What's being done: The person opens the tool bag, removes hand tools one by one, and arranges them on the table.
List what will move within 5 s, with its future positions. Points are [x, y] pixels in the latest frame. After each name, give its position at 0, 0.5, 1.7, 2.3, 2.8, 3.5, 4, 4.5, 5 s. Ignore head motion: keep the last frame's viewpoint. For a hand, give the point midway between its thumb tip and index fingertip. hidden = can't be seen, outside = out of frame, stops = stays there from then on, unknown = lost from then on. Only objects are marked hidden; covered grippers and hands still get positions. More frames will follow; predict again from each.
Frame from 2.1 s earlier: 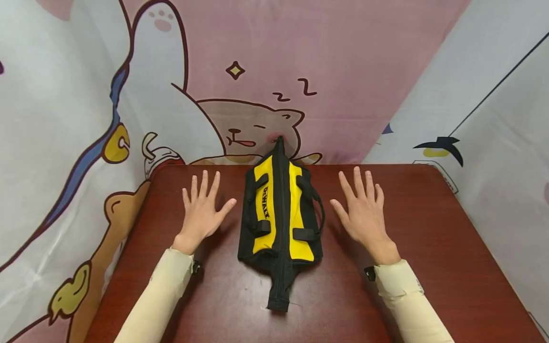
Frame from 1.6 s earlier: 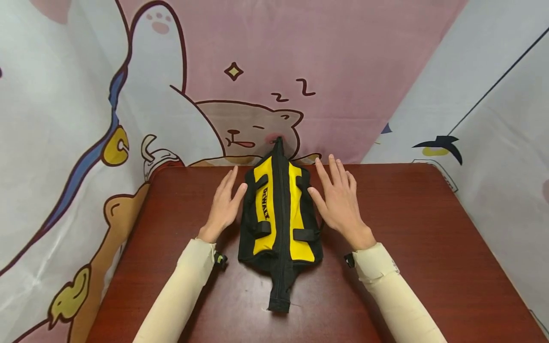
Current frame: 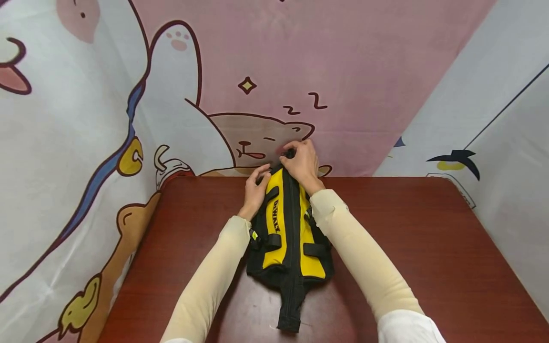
right hand: [288, 154] [289, 153] [293, 153] [295, 182] [299, 221] [303, 272] [305, 291] [306, 299] [317, 242]

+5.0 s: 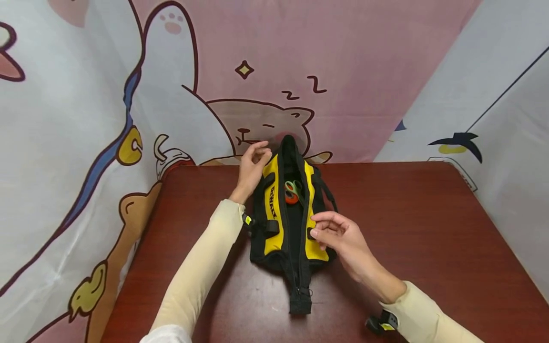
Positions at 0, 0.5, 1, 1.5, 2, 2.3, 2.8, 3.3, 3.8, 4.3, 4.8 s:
left hand: [275, 149] [286, 154] [293, 170] [280, 189] [258, 188] [253, 190] [261, 194] stops
right hand: [317, 228] [311, 208] [313, 214] [331, 217] [354, 219] [359, 219] [350, 214] [349, 191] [337, 159] [300, 154] [287, 175]

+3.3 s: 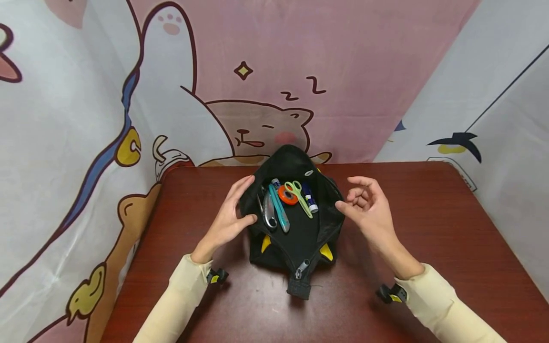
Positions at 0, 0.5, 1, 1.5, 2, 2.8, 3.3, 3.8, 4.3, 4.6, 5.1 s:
right hand: [349, 192] [336, 160] [299, 155] [286, 176] [286, 192] [287, 195] stops

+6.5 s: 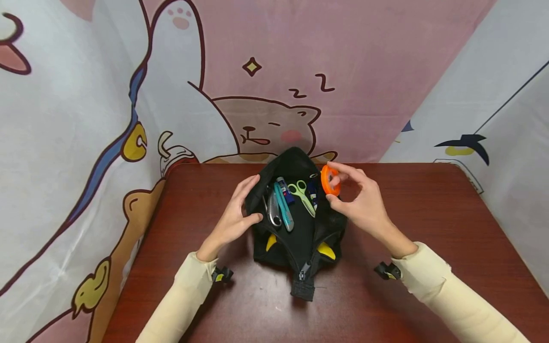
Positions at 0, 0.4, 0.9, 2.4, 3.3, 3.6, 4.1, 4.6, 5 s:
orange tape roll: [330, 181] [354, 184] [368, 195] [360, 216] stops
right hand: [334, 181] [358, 183] [371, 193] [363, 218] [367, 195] [365, 183] [351, 172] [326, 156] [303, 161]

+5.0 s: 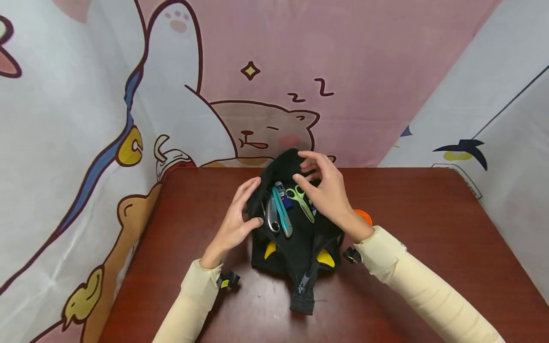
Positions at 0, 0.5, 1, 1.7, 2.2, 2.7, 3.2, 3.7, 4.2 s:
teal utility knife: [282, 212] [282, 212] [282, 212] [281, 212] [281, 211] [282, 209] [281, 209] [283, 203] [288, 199]
right hand: [302, 166] [288, 187] [285, 201] [285, 207] [285, 209] [287, 209] [287, 212] [289, 207] [293, 201]

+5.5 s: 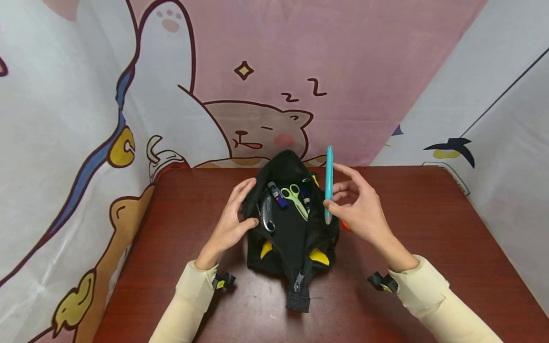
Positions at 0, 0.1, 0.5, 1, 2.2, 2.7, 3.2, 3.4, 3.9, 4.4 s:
teal utility knife: [329, 185] [336, 187] [365, 195] [376, 207] [374, 219] stops
right hand: [335, 184] [342, 186] [372, 196] [383, 207] [381, 220] [379, 223] [380, 221] [383, 215] [377, 196] [358, 180]

